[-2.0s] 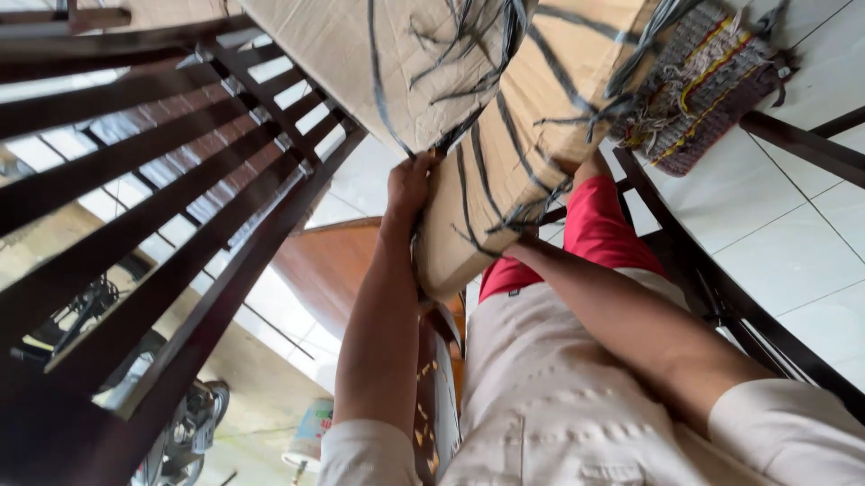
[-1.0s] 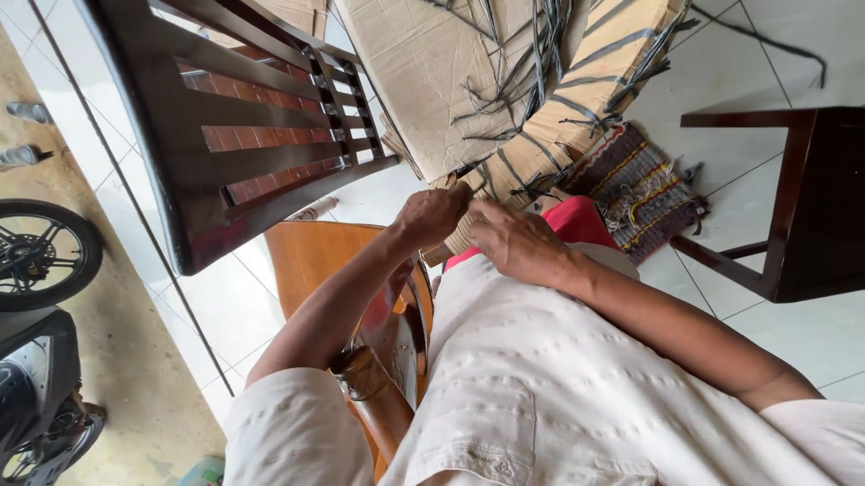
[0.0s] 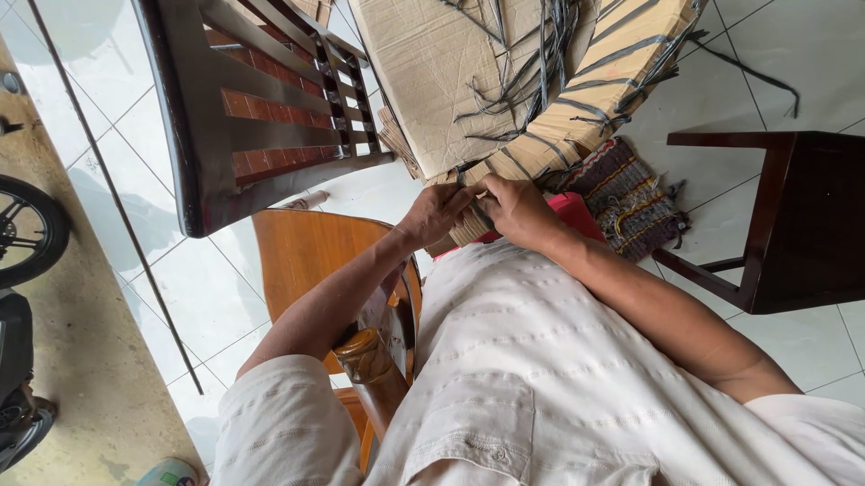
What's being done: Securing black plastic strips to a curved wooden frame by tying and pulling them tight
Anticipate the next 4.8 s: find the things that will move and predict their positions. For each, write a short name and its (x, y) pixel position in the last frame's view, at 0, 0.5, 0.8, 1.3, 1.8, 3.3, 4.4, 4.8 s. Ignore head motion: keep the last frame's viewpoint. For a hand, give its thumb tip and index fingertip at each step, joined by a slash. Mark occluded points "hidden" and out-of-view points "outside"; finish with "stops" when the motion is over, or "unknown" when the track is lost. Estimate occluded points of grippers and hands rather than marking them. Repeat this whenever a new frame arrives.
black plastic strip: (478, 212) (470, 235) (468, 219) (460, 217) (458, 217) (477, 231) (465, 213) (467, 213)
left hand: (473, 189)/(472, 212) (469, 224)/(465, 229) (469, 212)/(469, 221) (466, 190)/(466, 213) (454, 199)/(457, 193) (473, 235)/(478, 223) (468, 207)/(464, 208) (473, 199)/(471, 204)
right hand: (480, 198)/(473, 190) (484, 247)/(482, 250) (483, 233)/(481, 212) (470, 221)/(468, 211) (462, 222)/(465, 224) (482, 226)/(487, 231) (470, 216)/(471, 207) (469, 217)/(470, 211)

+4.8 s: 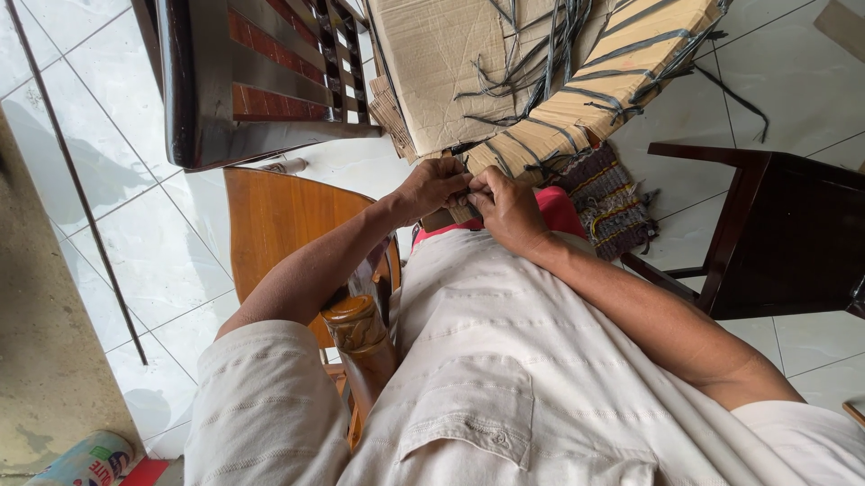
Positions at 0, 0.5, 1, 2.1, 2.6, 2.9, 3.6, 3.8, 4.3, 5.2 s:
black plastic strip: (468, 192) (466, 192) (476, 190) (475, 196) (479, 205) (478, 204) (472, 204) (480, 207) (478, 193) (475, 190)
left hand: (474, 178)/(470, 184) (471, 176)/(466, 181) (477, 182)/(473, 179) (457, 189)/(465, 186) (454, 191)/(453, 190) (441, 195)/(442, 196) (451, 190)/(445, 194) (466, 183)/(461, 191) (480, 198)/(479, 195) (483, 181)/(475, 176)
right hand: (471, 195)/(472, 189) (474, 194)/(472, 188) (492, 168)/(489, 158) (505, 193)/(515, 200) (510, 223)/(515, 243) (512, 221)/(519, 238) (490, 218)/(509, 236) (514, 238)/(529, 249) (481, 161)/(482, 174) (480, 188)/(479, 187)

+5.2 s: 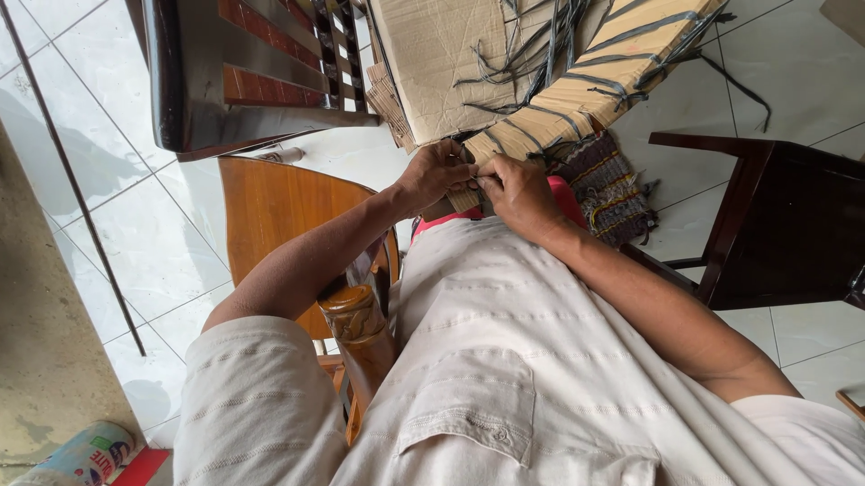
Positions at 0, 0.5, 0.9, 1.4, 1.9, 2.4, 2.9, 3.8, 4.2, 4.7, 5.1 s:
black plastic strip: (476, 180) (480, 176) (479, 178) (480, 184) (475, 188) (478, 187) (480, 198) (492, 177) stops
black plastic strip: hidden hidden hidden hidden hidden hidden hidden hidden (535, 11) (526, 43) outside
left hand: (484, 171)/(476, 165) (476, 184)/(470, 155) (472, 183)/(468, 153) (468, 181)/(472, 171) (471, 191)/(467, 182) (471, 191)/(466, 188) (460, 193)/(460, 188) (488, 126)/(480, 135) (467, 118)/(455, 128) stops
right hand: (481, 178)/(480, 177) (483, 172)/(487, 167) (484, 177)/(481, 175) (482, 181)/(480, 184) (481, 179)/(480, 185) (482, 184)/(478, 185) (495, 203)/(498, 207) outside/(594, 1) outside (545, 10)/(543, 17) outside

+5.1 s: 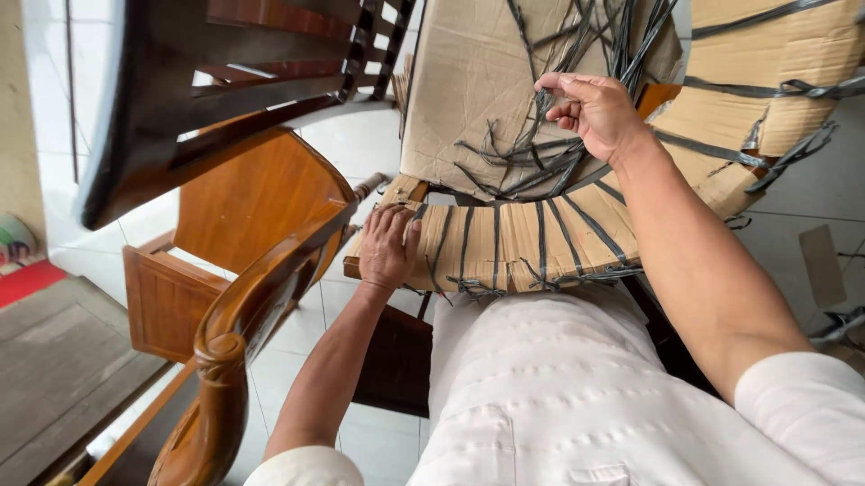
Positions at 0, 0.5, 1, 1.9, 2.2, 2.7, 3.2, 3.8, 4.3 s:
black plastic strip: (538, 115) (488, 163) (461, 168) (523, 258) (530, 182) (586, 147) (617, 162) (697, 187) (734, 213)
left hand: (415, 223)/(413, 213) (484, 202)/(442, 141) (431, 137)/(452, 154) (518, 258)/(522, 257) (527, 188)/(531, 183) (590, 145)/(586, 149) (588, 165)/(574, 169) (571, 137)/(550, 143) (561, 139)/(542, 154)
right hand: (561, 84)/(540, 84) (538, 120)/(504, 114) (496, 196)/(485, 195) (536, 251)/(536, 263) (658, 233)/(650, 221) (778, 221)/(771, 213) (663, 178)/(662, 168) (751, 226)/(734, 243) (798, 303)/(779, 318)

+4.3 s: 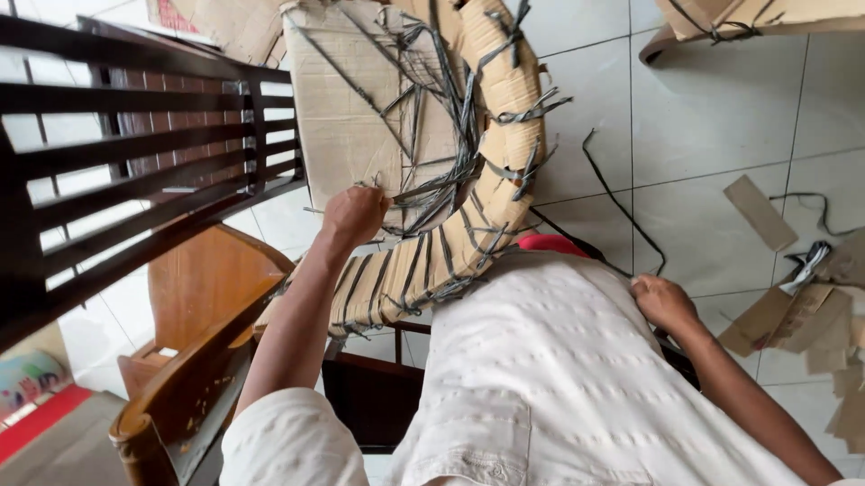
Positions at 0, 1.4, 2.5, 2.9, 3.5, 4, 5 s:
black plastic strip: (547, 223) (510, 188) (503, 186) (514, 190) (506, 189) (500, 195) (518, 215)
left hand: (387, 201)/(381, 214) (517, 200)/(515, 201) (504, 169)/(505, 190) (507, 172)/(502, 192) (512, 171)/(509, 191) (494, 173)/(492, 175) (479, 192)/(492, 195)
right hand: (639, 282)/(635, 298) (525, 192)/(509, 174) (517, 206)/(506, 181) (532, 192)/(526, 191) (509, 210)/(507, 177) (511, 197)/(509, 193) (543, 224)/(543, 232)

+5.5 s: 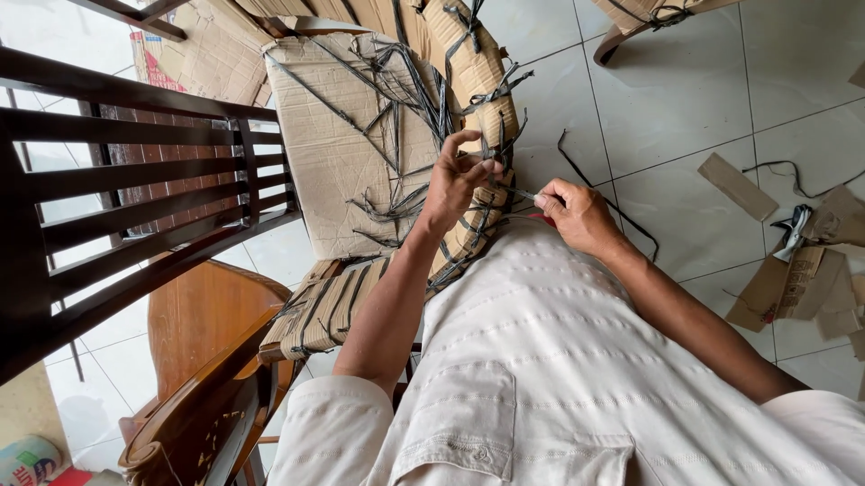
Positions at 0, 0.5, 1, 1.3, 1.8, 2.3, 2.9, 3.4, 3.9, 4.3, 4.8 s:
black plastic strip: (514, 190) (501, 176) (501, 170) (504, 177) (504, 192) (498, 165) (492, 166) (492, 176) (485, 186) stops
left hand: (493, 161)/(483, 135) (508, 177)/(514, 168) (498, 168)/(500, 185) (499, 168)/(497, 187) (492, 180)/(494, 166) (490, 175)/(497, 166) (488, 177)/(490, 161) (478, 197)/(481, 193) (458, 229)/(444, 214) (424, 239)/(422, 233) (416, 240)/(407, 234)
right hand: (540, 197)/(541, 205) (508, 175)/(514, 181) (509, 170)/(509, 169) (520, 165)/(519, 179) (525, 198)/(525, 211) (504, 163)/(489, 156) (499, 167)/(492, 171) (509, 159)/(508, 160) (527, 133)/(514, 114) (392, 110)/(388, 118) (445, 131)/(434, 137)

